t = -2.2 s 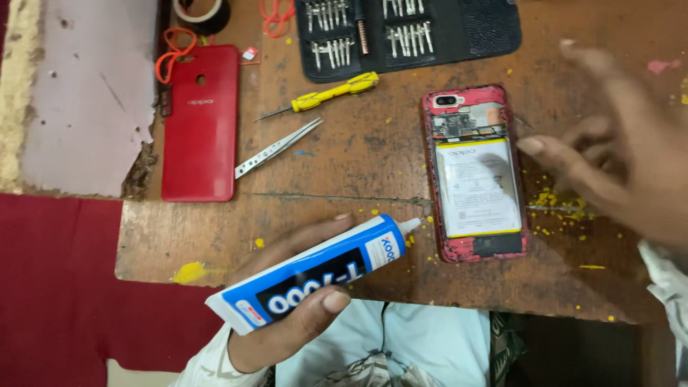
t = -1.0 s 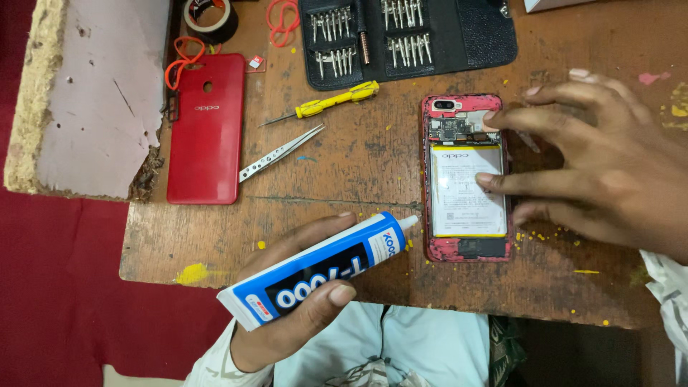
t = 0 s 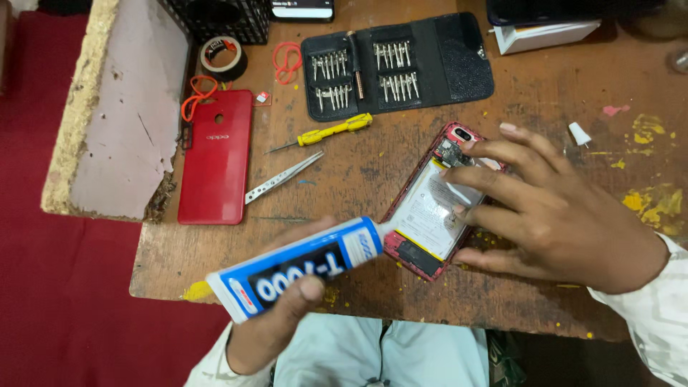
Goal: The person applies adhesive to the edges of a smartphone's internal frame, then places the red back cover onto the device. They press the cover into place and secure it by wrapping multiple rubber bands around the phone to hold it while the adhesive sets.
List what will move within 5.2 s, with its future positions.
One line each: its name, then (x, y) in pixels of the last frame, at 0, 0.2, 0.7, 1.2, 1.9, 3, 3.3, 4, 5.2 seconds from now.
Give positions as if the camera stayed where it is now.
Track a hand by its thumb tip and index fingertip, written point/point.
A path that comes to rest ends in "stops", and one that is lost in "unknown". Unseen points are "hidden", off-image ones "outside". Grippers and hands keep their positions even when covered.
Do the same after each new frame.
blue and white glue tube: (299, 269) (303, 271) (300, 278) (312, 265) (329, 265) (348, 274) (352, 277) (349, 273) (360, 287)
red smartphone body: (442, 202) (448, 205) (421, 191) (416, 189) (429, 193) (439, 199) (438, 199) (440, 202) (434, 207)
left hand: (317, 285)/(323, 226) (326, 278)/(323, 226) (327, 278)/(317, 236) (337, 263)/(328, 229) (353, 261)/(342, 226) (370, 273)/(361, 244) (374, 278)/(368, 243) (372, 272)/(362, 244) (379, 293)/(375, 254)
right hand: (463, 263)/(479, 220) (469, 263)/(476, 214) (436, 243)/(446, 197) (432, 243)/(441, 201) (441, 244)/(453, 204) (448, 250)/(459, 211) (448, 250)/(460, 212) (449, 252)/(459, 214) (443, 255)/(456, 219)

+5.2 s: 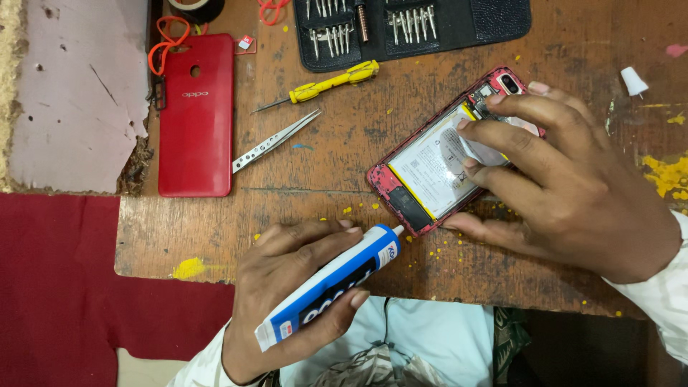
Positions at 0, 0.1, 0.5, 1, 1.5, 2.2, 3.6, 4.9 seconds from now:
blue and white glue tube: (330, 287) (327, 289) (318, 284) (311, 296) (313, 302) (322, 308) (353, 302) (374, 302)
left hand: (362, 293)/(354, 234) (361, 294)/(354, 238) (354, 281)/(344, 237) (350, 293)/(339, 249) (348, 298)/(335, 256) (354, 309)/(344, 260) (383, 310)/(374, 252) (400, 312)/(394, 255)
right hand: (462, 228)/(484, 172) (456, 233)/(483, 178) (454, 235)/(483, 183) (443, 233)/(480, 188) (454, 232)/(464, 175) (453, 232)/(459, 185) (443, 238)/(466, 200) (502, 228)/(469, 201)

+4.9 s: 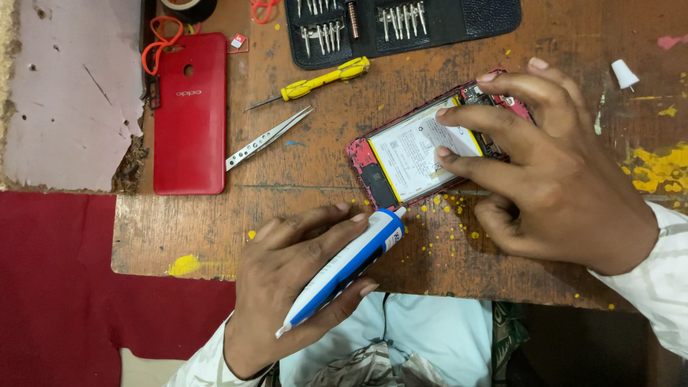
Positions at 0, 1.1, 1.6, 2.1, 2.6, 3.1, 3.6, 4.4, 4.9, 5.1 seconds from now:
blue and white glue tube: (343, 272) outside outside outside outside outside outside (599, 146) (598, 167) (593, 165)
red smartphone body: (441, 143) (434, 194) stops
small white glue cap: (623, 74) (623, 74) (623, 74) (623, 74) (623, 74) (588, 106) (374, 298) (469, 142) (482, 154) (481, 154)
left hand: (374, 284)/(365, 217) outside/(161, 364) outside outside outside outside (368, 318)/(390, 278) (470, 172)/(477, 120) (468, 175)/(496, 141) (468, 175)/(495, 149)
right hand: (490, 192)/(452, 161) (509, 222)/(475, 205) outside outside outside outside outside (512, 191)/(593, 101) (511, 207)/(592, 110) (510, 204)/(586, 115)

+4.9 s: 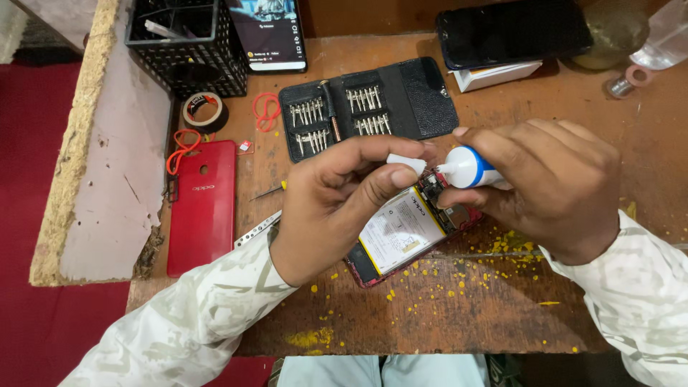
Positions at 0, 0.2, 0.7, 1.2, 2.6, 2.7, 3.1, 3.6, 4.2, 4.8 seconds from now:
blue and white glue tube: (479, 169) (472, 168) (465, 168) (470, 174) (456, 191) (450, 195) (454, 201) (450, 205) (566, 115) (587, 124)
small white glue cap: (407, 164) (407, 164) (406, 163) (407, 165) (424, 187) (423, 188) (422, 193) (419, 199) (535, 83) (550, 107)
left hand: (400, 177)/(416, 157) (400, 177)/(416, 162) (399, 177)/(413, 159) (401, 179)/(413, 160) (420, 201)/(432, 174) (424, 209)/(436, 173) (423, 205)/(418, 189) (427, 212)/(420, 192) (405, 190)/(408, 161) (383, 240)/(387, 215)
right hand: (438, 203)/(467, 135) (437, 202)/(464, 138) (432, 201)/(461, 135) (436, 202)/(466, 139) (430, 218)/(456, 153) (427, 218)/(452, 156) (426, 227)/(450, 163) (428, 225)/(452, 164) (521, 128)/(567, 93) (556, 143)/(581, 109)

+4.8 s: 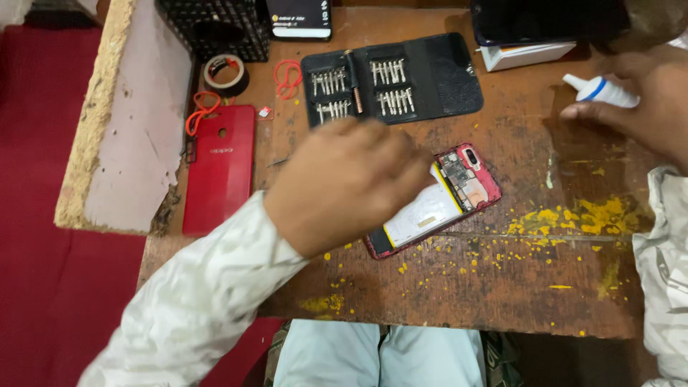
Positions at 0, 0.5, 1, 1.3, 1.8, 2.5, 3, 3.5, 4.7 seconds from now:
blue and white glue tube: (613, 92) (616, 96) (676, 124) outside stops
red phone back cover: (219, 169) (228, 168) (220, 163) (221, 175) (454, 137) (422, 191) (427, 217) (428, 216) (430, 208)
small white glue cap: (574, 82) (585, 83) hidden hidden hidden hidden (609, 97) stops
left hand: (406, 183)/(413, 156) (270, 217)/(210, 208) (219, 233)/(198, 207) (204, 262)/(197, 228) (420, 194)/(463, 154) (416, 261)/(424, 186) (442, 268)/(420, 177) (427, 300)/(391, 208) (424, 282)/(383, 184)
right hand: (576, 117)/(605, 84) (561, 104)/(576, 72) (543, 137)/(546, 110) (545, 139)/(556, 102) (567, 131)/(532, 113) (528, 139)/(512, 121) (528, 154)/(508, 127) (524, 156)/(505, 134) (522, 163)/(498, 149)

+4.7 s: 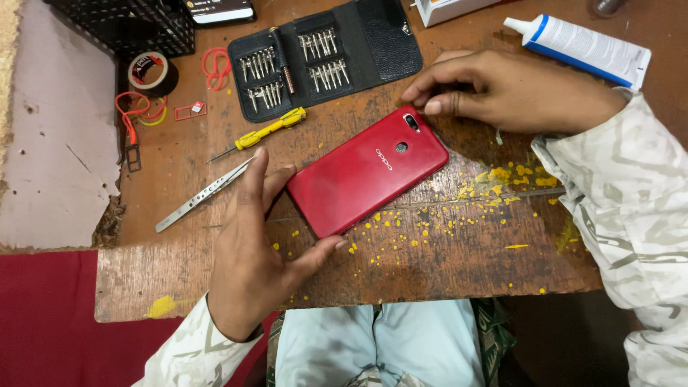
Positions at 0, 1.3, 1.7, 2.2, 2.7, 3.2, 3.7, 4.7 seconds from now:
red smartphone body: (369, 175) (369, 175) (369, 175) (371, 174) (367, 175) (374, 185) (384, 183) (381, 168)
red phone back cover: (368, 172) (365, 174) (365, 174) (371, 172) (367, 173) (374, 183) (384, 185) (382, 173)
left hand: (338, 243)/(255, 148) (337, 248)/(275, 159) (339, 249)/(289, 163) (339, 244)/(305, 173) (337, 243)/(302, 175) (350, 234)/(314, 174) (357, 242)/(318, 167) (313, 192)/(289, 179)
right hand: (426, 109)/(408, 99) (408, 124)/(405, 106) (403, 124)/(400, 106) (408, 123)/(407, 101) (423, 170)/(410, 108) (432, 178)/(418, 113) (432, 187)/(421, 121) (421, 181)/(403, 153)

